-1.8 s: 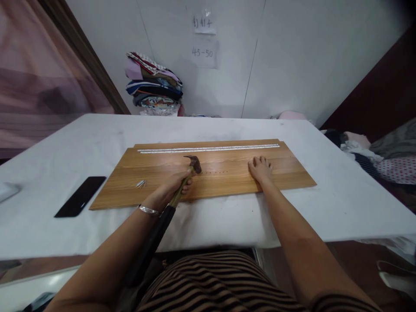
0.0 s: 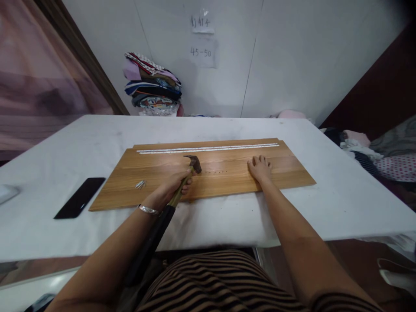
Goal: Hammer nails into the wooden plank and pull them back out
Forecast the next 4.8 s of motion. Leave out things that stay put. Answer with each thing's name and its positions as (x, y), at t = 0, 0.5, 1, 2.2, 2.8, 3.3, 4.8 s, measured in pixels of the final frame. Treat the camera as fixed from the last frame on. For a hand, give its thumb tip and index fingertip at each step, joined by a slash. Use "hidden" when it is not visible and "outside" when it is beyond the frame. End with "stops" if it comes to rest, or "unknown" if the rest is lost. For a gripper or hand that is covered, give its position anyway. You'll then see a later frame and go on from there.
claw hammer with yellow and black handle: (171, 206) (171, 207) (171, 206) (171, 208) (170, 207) (171, 206) (200, 190)
left hand: (192, 170)/(194, 175) (192, 169)/(193, 174) (192, 170)/(194, 175) (191, 171)/(194, 175) (192, 169)/(194, 174) (191, 169)/(193, 174) (206, 155)/(206, 159)
right hand: (250, 161)/(252, 161) (250, 161)/(253, 161) (250, 161)/(253, 160) (251, 161)/(252, 161) (250, 161)/(253, 161) (250, 161)/(252, 161) (220, 168)/(217, 173)

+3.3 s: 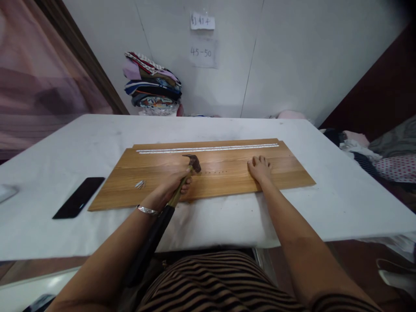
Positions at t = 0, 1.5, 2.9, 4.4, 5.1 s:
claw hammer with yellow and black handle: (170, 206) (200, 190) (216, 208) (217, 207) (217, 205)
left hand: (191, 169)/(193, 174) (206, 155)/(206, 159) (186, 180)/(188, 173) stops
right hand: (250, 161)/(252, 161) (220, 168)/(217, 174) (195, 184)/(203, 188) stops

